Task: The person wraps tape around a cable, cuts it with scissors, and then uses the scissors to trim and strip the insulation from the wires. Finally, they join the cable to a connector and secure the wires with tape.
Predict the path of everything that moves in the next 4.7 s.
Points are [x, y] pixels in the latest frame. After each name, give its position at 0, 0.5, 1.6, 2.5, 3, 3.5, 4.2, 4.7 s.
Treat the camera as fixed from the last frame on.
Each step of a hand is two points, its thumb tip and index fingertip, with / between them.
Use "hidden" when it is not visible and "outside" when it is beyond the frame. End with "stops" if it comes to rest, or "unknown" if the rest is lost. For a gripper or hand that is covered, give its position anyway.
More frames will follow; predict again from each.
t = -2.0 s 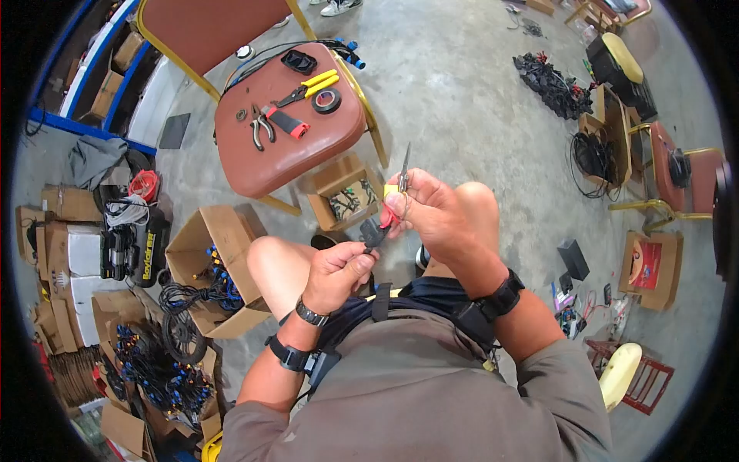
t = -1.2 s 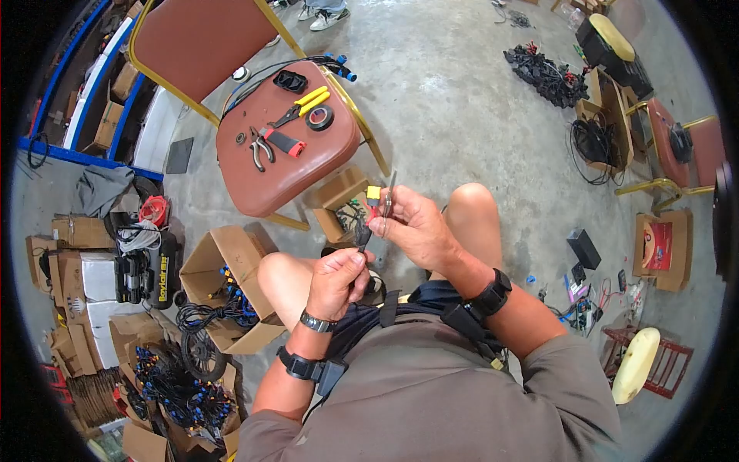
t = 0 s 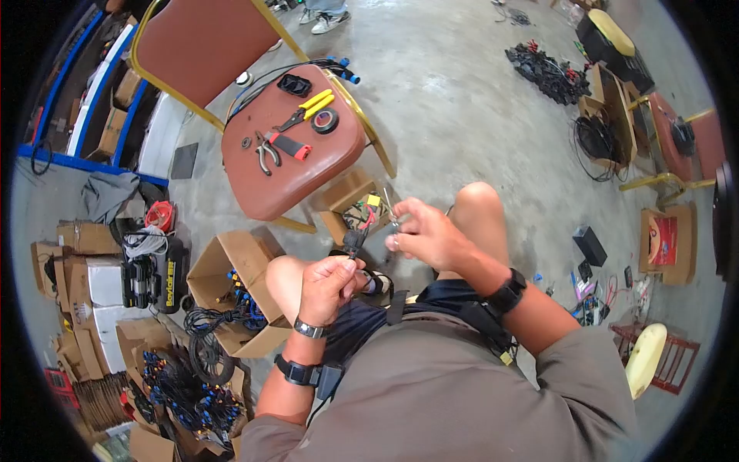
small metal scissors: [393, 216] [401, 248] [405, 253] [402, 254] [385, 241] stops
black cable with yellow and blue connectors: [353, 245] [365, 238] [377, 245] [372, 239] [360, 220] [366, 220] stops
left hand: [349, 260]/[362, 266] [360, 260]/[371, 254] [367, 267]/[377, 262] [375, 264]/[382, 253] [374, 246]/[375, 236] stops
right hand: [392, 239]/[393, 227] [431, 247]/[425, 241] [436, 250]/[430, 243] [433, 260]/[428, 250] [409, 247]/[410, 237] [415, 250]/[416, 240] stops

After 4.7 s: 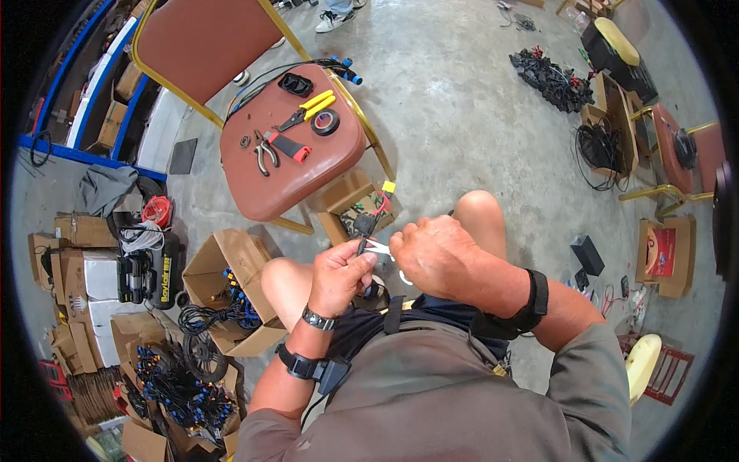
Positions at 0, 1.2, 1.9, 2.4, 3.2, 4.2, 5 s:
small metal scissors: [385, 249] [388, 255] [369, 226] [353, 169] [381, 262] [354, 288] [327, 292]
black cable with yellow and blue connectors: [365, 229] [342, 226] [369, 248] [355, 206] [354, 286] [305, 266] [289, 340]
left hand: [374, 254]/[378, 245] [349, 246]/[355, 242] [366, 262]/[379, 270] [357, 229]/[364, 227] [354, 299]/[359, 292] [316, 293]/[323, 276] [277, 354]/[268, 337]
right hand: [411, 262]/[412, 249] [409, 269]/[413, 253] [376, 249]/[359, 217] [346, 176]/[343, 168] [366, 284]/[366, 253] [351, 308]/[346, 296] [333, 304]/[318, 286]

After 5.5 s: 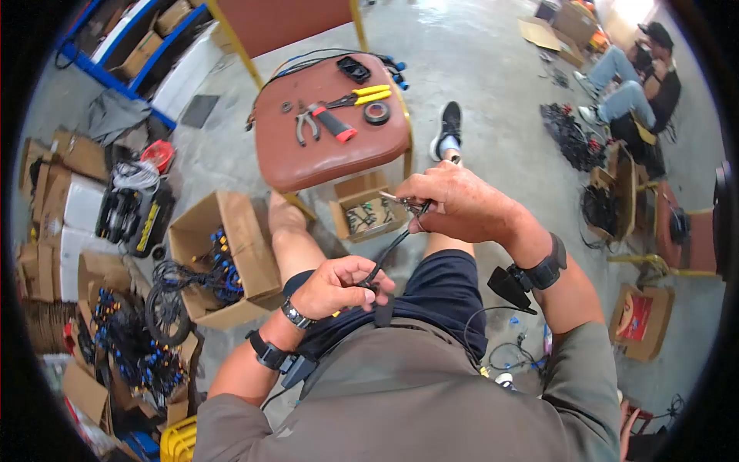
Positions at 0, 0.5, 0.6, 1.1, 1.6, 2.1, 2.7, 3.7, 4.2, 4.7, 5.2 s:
small metal scissors: [405, 202] [444, 227] [432, 225] [384, 267] [405, 252] [412, 249] [413, 250] [412, 260] [410, 255] [415, 264] [412, 270]
black cable with yellow and blue connectors: [382, 260] [402, 258] [391, 258] [359, 257] [386, 242] [395, 238] [395, 239] [394, 246] [391, 240] stops
left hand: [375, 297]/[387, 275] [388, 283]/[393, 273] [383, 282]/[386, 273] [366, 277]/[366, 266] [389, 263]/[395, 244] [402, 254]/[402, 241] [404, 253]/[400, 240] [402, 260]/[399, 250] [398, 253]/[393, 248] [383, 256]/[391, 243] [394, 256]/[402, 236]
right hand: [417, 226]/[402, 199] [440, 243]/[439, 222] [427, 240]/[428, 214] [395, 290]/[398, 267] [415, 278]/[425, 257] [423, 271]/[433, 253] [423, 271]/[433, 256] [423, 278]/[432, 269] [425, 270]/[429, 266] [416, 285]/[424, 272] [415, 291]/[404, 287]

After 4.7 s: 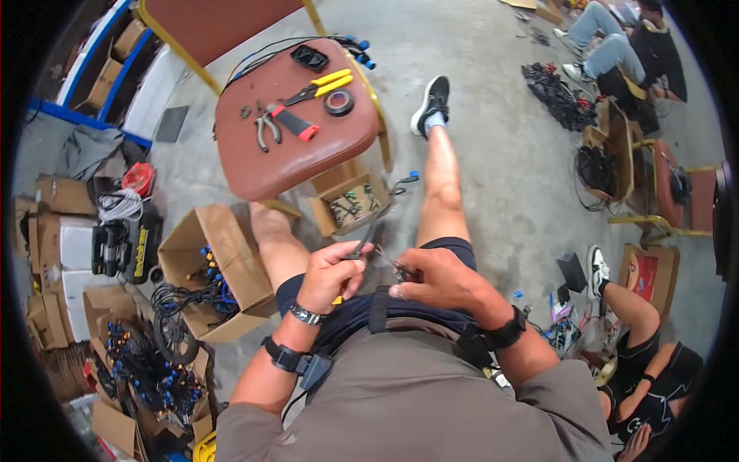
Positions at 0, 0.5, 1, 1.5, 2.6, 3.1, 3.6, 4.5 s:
small metal scissors: [396, 268] [389, 282] [395, 281] [401, 278] stops
left hand: [359, 264]/[368, 248] [367, 269]/[375, 242] [385, 274]/[384, 241] [388, 272]/[385, 241] [391, 271]/[388, 244] [388, 267]/[384, 236] [387, 273]/[386, 240] [388, 266]/[382, 236]
right hand: [398, 292]/[407, 275] [394, 307]/[383, 300] [397, 301]/[386, 294] [404, 296]/[399, 298] [404, 292]/[401, 295] [403, 293]/[401, 297] [403, 295]/[395, 295] [404, 290]/[397, 289]

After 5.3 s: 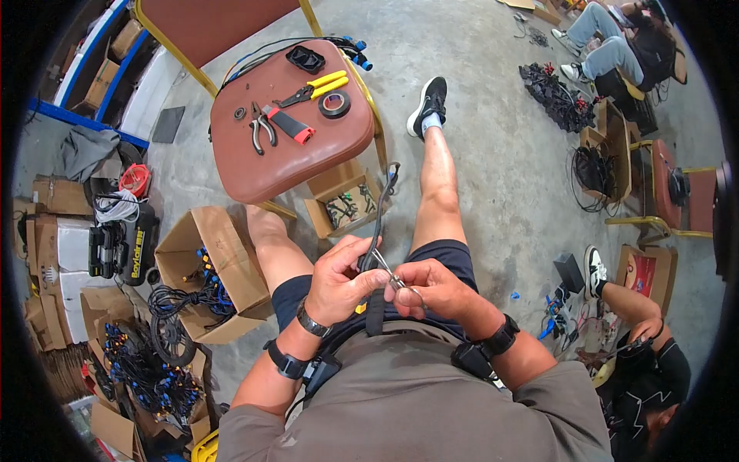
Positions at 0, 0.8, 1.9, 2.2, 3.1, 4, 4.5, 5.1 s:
small metal scissors: [394, 280] [392, 281] [382, 309] [385, 309] hidden hidden [363, 271] [364, 256]
black cable with yellow and blue connectors: [373, 245] [373, 244] [321, 254] [346, 298] [344, 289] [341, 300] [321, 296] [317, 267]
left hand: [387, 275]/[382, 242] [386, 274]/[377, 239] [324, 271]/[328, 252] [338, 321]/[345, 308] [339, 308]/[341, 289] [330, 319]/[333, 291] [318, 315]/[312, 283] [243, 296]/[231, 281]
right hand: [398, 295]/[390, 298] [390, 300]/[387, 299] [385, 334]/[383, 330] [384, 331]/[376, 305] [364, 282]/[363, 266] [371, 291]/[364, 281] [361, 282]/[354, 268] [359, 271]/[355, 258]

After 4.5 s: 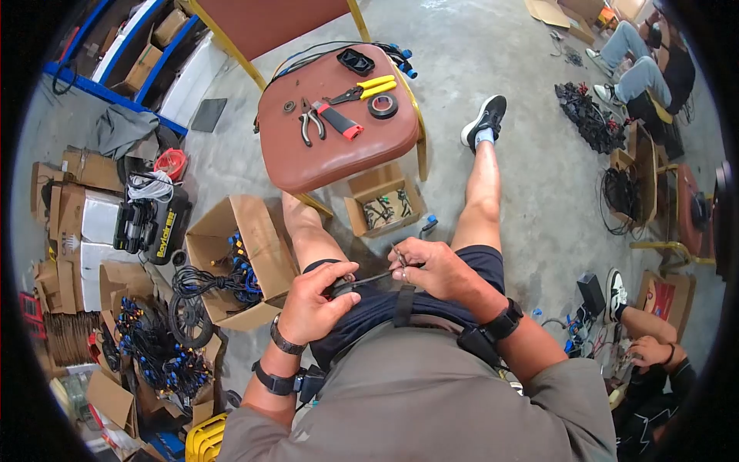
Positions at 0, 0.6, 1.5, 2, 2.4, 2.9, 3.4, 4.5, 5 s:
small metal scissors: [403, 262] [406, 248] [402, 252] [403, 256] [392, 262] [402, 254] [396, 260] [428, 211] [434, 230]
black cable with yellow and blue connectors: [360, 282] [359, 255] [355, 257] [340, 253] [336, 251] [339, 255] [345, 245] [359, 242] [358, 256]
left hand: [355, 299]/[354, 268] [286, 272]/[277, 254] [338, 256]/[342, 241] [306, 247]/[312, 225] [308, 223]/[312, 235] [303, 231]/[311, 240] [311, 223]/[312, 216] [334, 263]/[332, 250] [337, 282]/[320, 254]
right hand: [399, 272]/[394, 259] [399, 262]/[397, 249] [399, 268]/[396, 250] [394, 273]/[394, 256] [386, 271]/[384, 257] [397, 272]/[393, 261] [388, 274]/[386, 266] [423, 229]/[419, 208] [427, 239]/[415, 216]

